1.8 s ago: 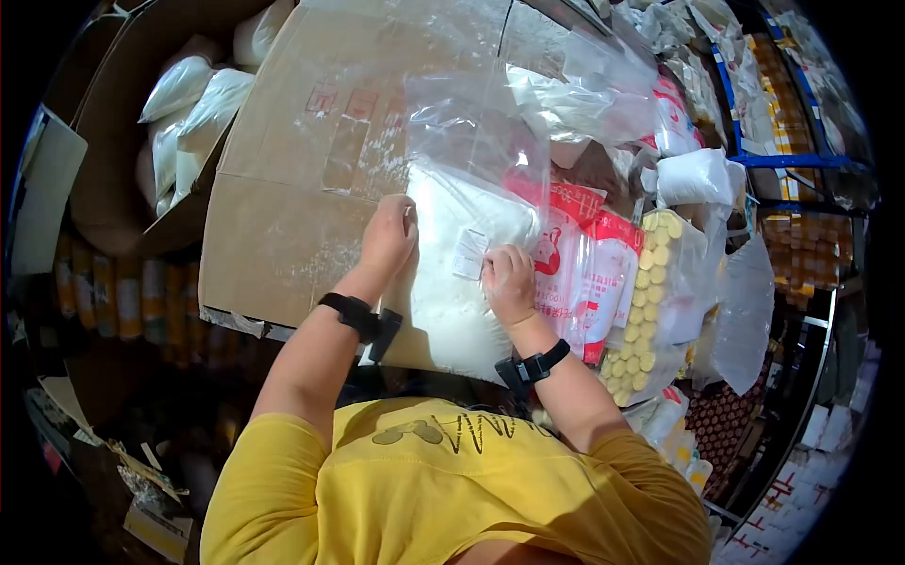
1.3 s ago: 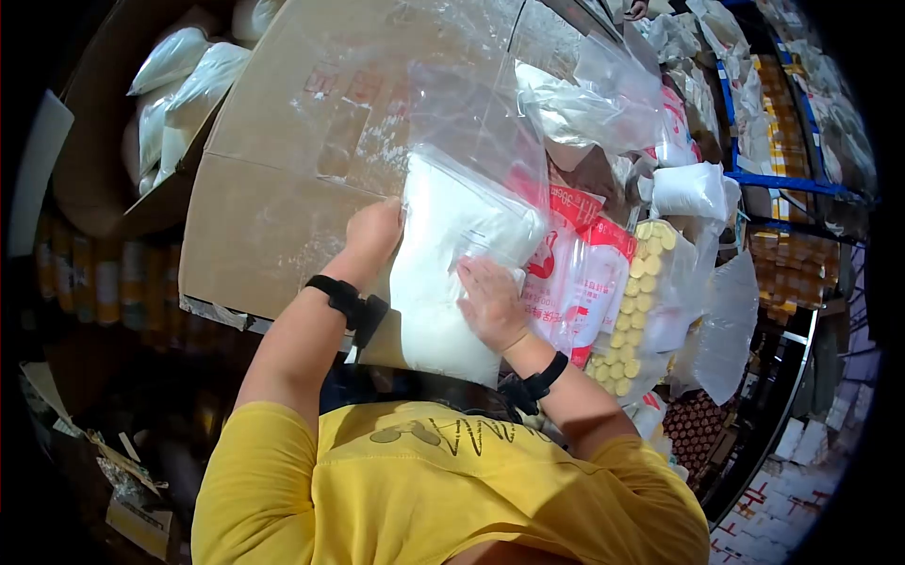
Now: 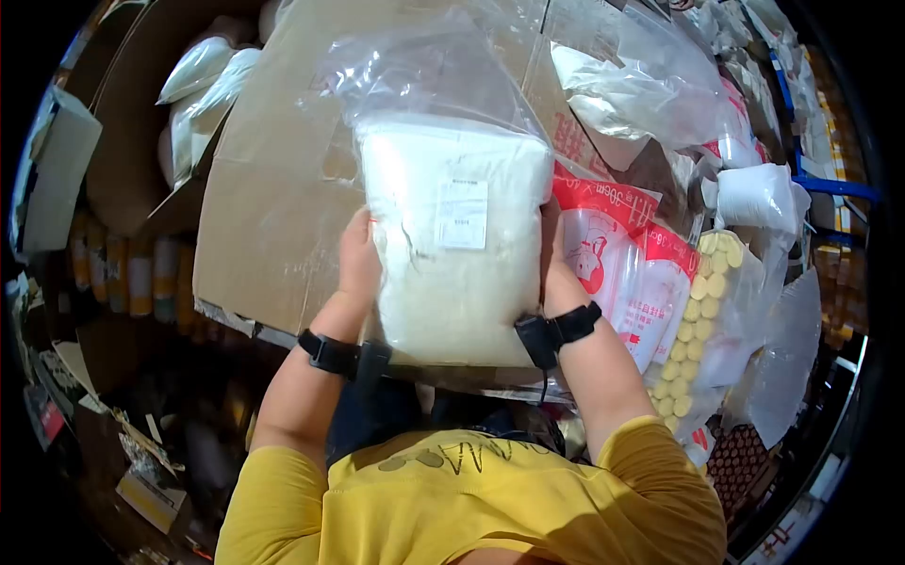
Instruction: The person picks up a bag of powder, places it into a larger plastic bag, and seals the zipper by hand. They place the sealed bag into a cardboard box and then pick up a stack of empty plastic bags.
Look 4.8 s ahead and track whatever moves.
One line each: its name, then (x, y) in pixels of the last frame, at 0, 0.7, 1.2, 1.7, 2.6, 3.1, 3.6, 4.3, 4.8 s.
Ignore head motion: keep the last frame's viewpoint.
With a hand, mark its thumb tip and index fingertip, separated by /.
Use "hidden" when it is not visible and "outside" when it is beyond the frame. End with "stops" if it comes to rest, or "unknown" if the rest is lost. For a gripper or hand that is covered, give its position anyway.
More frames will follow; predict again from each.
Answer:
bag of white powder: (455, 240) (448, 237) (448, 237) (452, 243) (451, 226) (453, 208) (452, 225) (499, 415) (492, 411)
large clear zipper bag: (450, 201) (443, 197) (447, 197) (446, 201) (450, 186) (450, 177) (453, 190) (496, 389) (487, 386)
left hand: (380, 219)/(390, 211) (384, 226)/(380, 210) (372, 229)/(374, 225) (376, 244)/(376, 238) (379, 235)/(379, 220) (391, 203)/(406, 191) (395, 222)/(412, 218) (454, 421)/(459, 394) (454, 423)/(456, 399)
right hand: (528, 199)/(522, 196) (536, 205)/(533, 203) (531, 239)/(534, 233) (519, 206)/(499, 205) (513, 222)/(513, 210) (500, 223)/(477, 224) (501, 229)/(463, 235) (560, 393)/(531, 371) (532, 372)/(518, 347)

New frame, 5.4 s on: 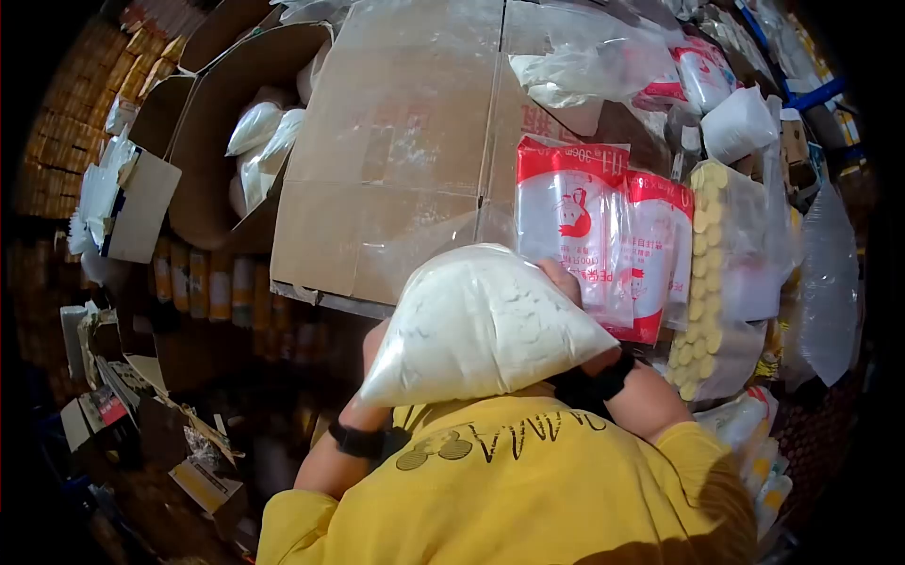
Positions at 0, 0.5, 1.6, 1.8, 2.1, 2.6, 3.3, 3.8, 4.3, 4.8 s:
bag of white powder: (481, 328) (474, 317) (440, 253) (443, 236) (432, 212) (454, 255) (438, 250) (436, 235) (455, 191) (449, 210)
large clear zipper bag: (474, 304) (452, 273) (449, 307) (447, 285) (439, 276) (453, 287) (436, 275) (445, 241) (462, 189) (454, 213)
left hand: (419, 328)/(423, 315) (426, 322)/(438, 320) (380, 244)/(374, 260) (381, 231)/(375, 251) (344, 277)/(347, 312) (387, 303)/(393, 282) (367, 255)/(358, 249) (349, 218)/(352, 210) (352, 191)/(358, 179) (370, 237)/(385, 219)
right hand: (519, 281)/(513, 268) (529, 281)/(501, 296) (519, 235)/(532, 255) (524, 230)/(538, 250) (550, 277)/(553, 313) (534, 288)/(530, 274) (515, 256)/(512, 232) (557, 210)/(549, 198) (398, 249)/(382, 234) (550, 246)/(553, 248)

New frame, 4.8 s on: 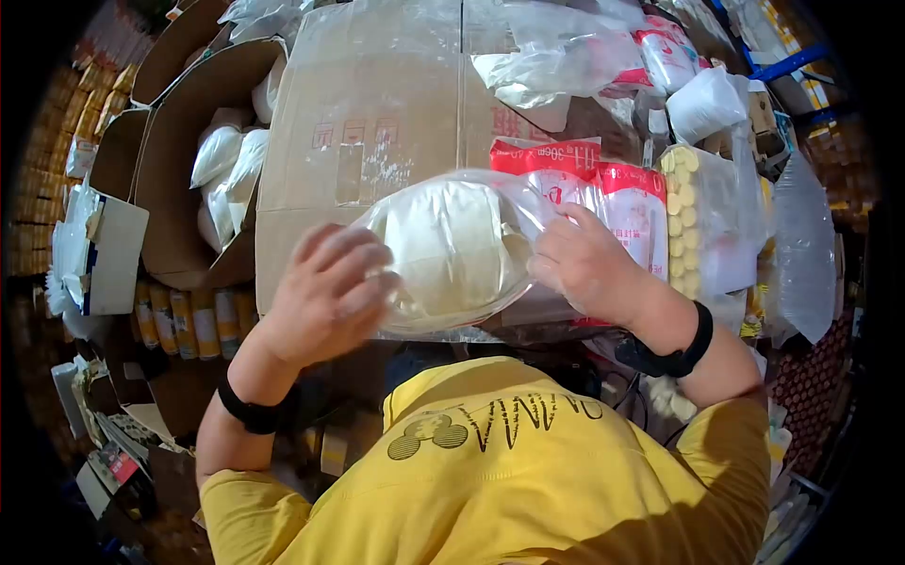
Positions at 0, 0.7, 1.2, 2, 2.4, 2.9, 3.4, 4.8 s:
bag of white powder: (450, 251) (448, 249) (444, 245) (395, 194) (395, 195) (404, 190) (386, 157) (357, 180)
large clear zipper bag: (455, 254) (450, 252) (447, 246) (399, 188) (397, 195) (408, 189) (387, 167) (356, 177)
left hand: (376, 289)/(391, 271) (342, 283)/(343, 277) (353, 316)/(361, 281) (290, 231)/(278, 225) (286, 239)/(277, 230) (340, 247)/(335, 171) (283, 200)/(303, 201) (315, 171)/(321, 169)
right hand: (547, 271)/(550, 273) (561, 255)/(566, 252) (571, 265)/(581, 245) (530, 190)/(538, 180) (536, 193)/(537, 183) (476, 233)/(474, 142) (508, 152)/(486, 164) (403, 153)/(393, 149)

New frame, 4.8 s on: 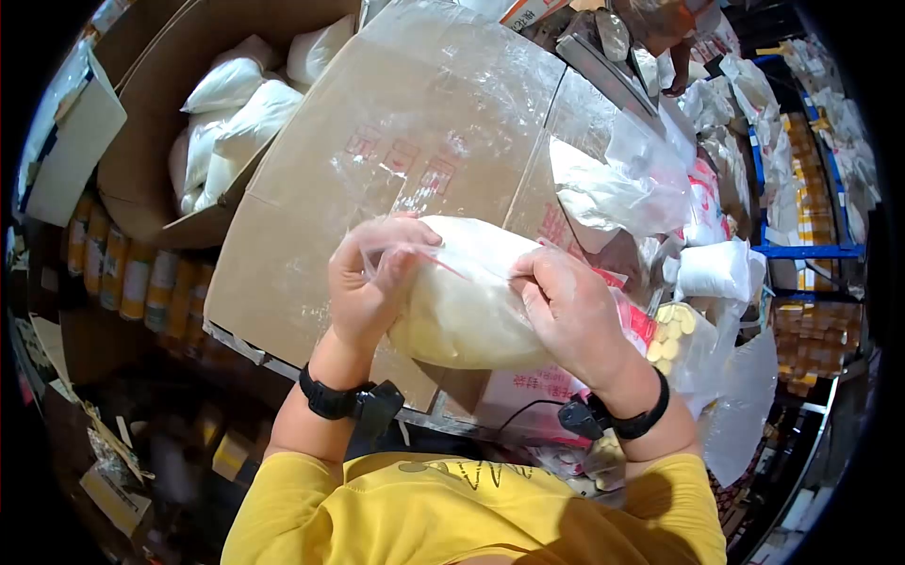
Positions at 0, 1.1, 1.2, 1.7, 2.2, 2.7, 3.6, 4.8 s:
bag of white powder: (464, 294) (436, 290) (439, 288) (426, 291) (409, 291) (409, 294) (412, 296) (404, 297)
large clear zipper bag: (464, 290) (435, 285) (439, 283) (425, 283) (408, 284) (407, 287) (410, 289) (403, 290)
left hand: (413, 254)/(414, 248) (395, 236)/(409, 229) (403, 231)/(405, 222) (371, 213)/(379, 208) (372, 206)/(375, 204) (379, 212)/(378, 205) (386, 216)/(392, 213) (401, 233)/(402, 219)
right hand: (529, 285)/(521, 274) (518, 292)/(525, 287) (518, 295)/(527, 288) (444, 251)/(455, 238) (401, 230)/(415, 219) (405, 229)/(415, 221) (417, 220)/(427, 224) (426, 241)/(428, 229)

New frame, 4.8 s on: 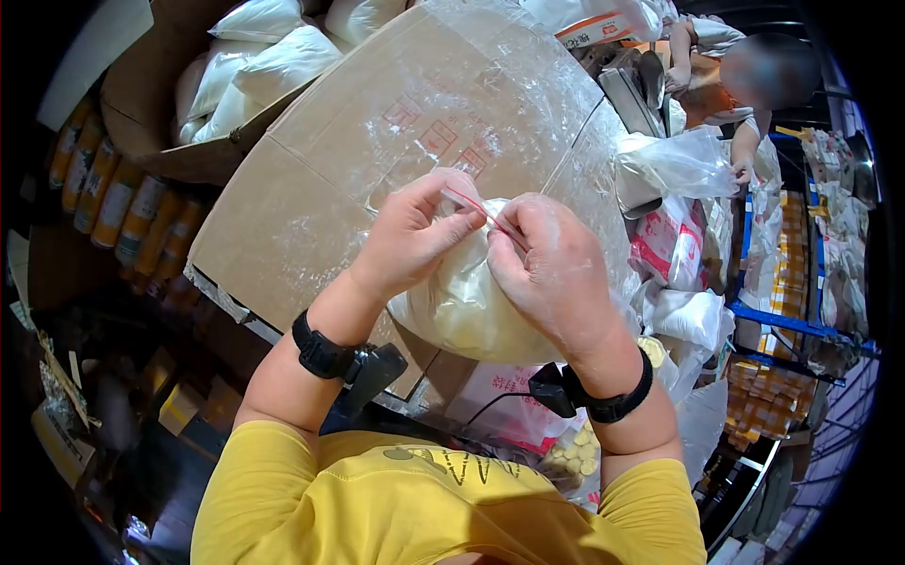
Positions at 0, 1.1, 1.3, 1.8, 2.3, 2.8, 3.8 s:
bag of white powder: (467, 290) (555, 306) (560, 311) (568, 292) (596, 303) (583, 308) (549, 300)
large clear zipper bag: (467, 282) (563, 312) (565, 312) (575, 291) (599, 303) (583, 307) (551, 295)
left hand: (478, 224)/(481, 210) (501, 254)/(517, 249) (495, 235)/(499, 228) (515, 222)/(520, 212) (518, 256)/(532, 247) (511, 250)/(514, 239) (522, 258)/(522, 247)
right hand: (502, 239)/(509, 229) (606, 355)/(621, 346) (610, 350)/(620, 354) (635, 318)/(644, 323) (623, 349)/(649, 324) (626, 338)/(637, 317) (565, 284)/(578, 281)

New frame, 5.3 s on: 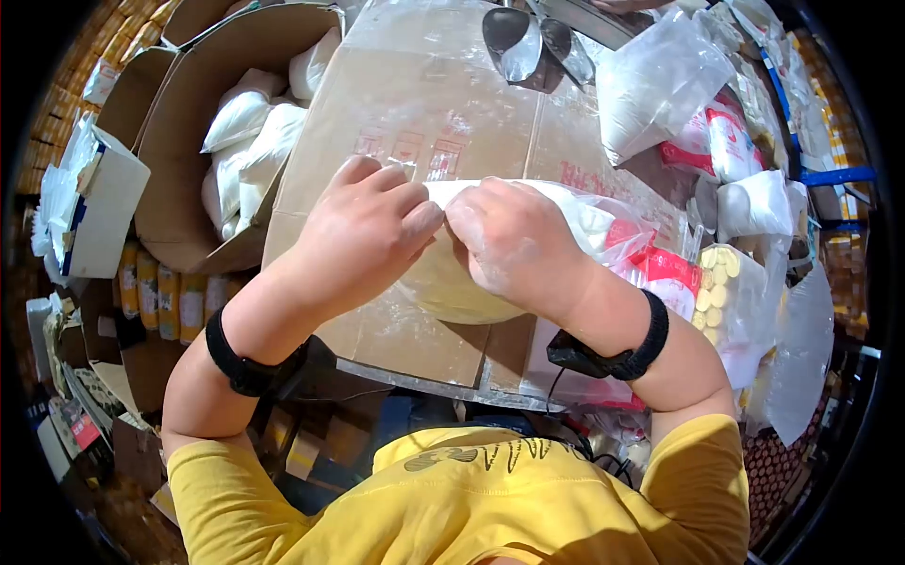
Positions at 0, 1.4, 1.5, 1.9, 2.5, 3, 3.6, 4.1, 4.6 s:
bag of white powder: (467, 261) (490, 250) (492, 249) (513, 266) (501, 240) (552, 266) (560, 273) (553, 264) (532, 257)
large clear zipper bag: (467, 257) (497, 247) (499, 246) (513, 262) (498, 236) (558, 259) (566, 265) (559, 258) (534, 252)
left hand: (423, 236)/(424, 225) (421, 226)/(414, 216) (421, 221)/(412, 213) (492, 227)/(496, 216) (256, 237)/(253, 237) (587, 255)/(612, 204) (603, 234)/(612, 217) (554, 240)/(562, 218) (528, 221)/(520, 213)
right hand: (463, 232)/(466, 228) (529, 233)/(531, 225) (540, 235)/(540, 226) (541, 234)/(537, 223) (569, 231)/(570, 222) (627, 243)/(624, 222) (629, 225)/(626, 222) stops

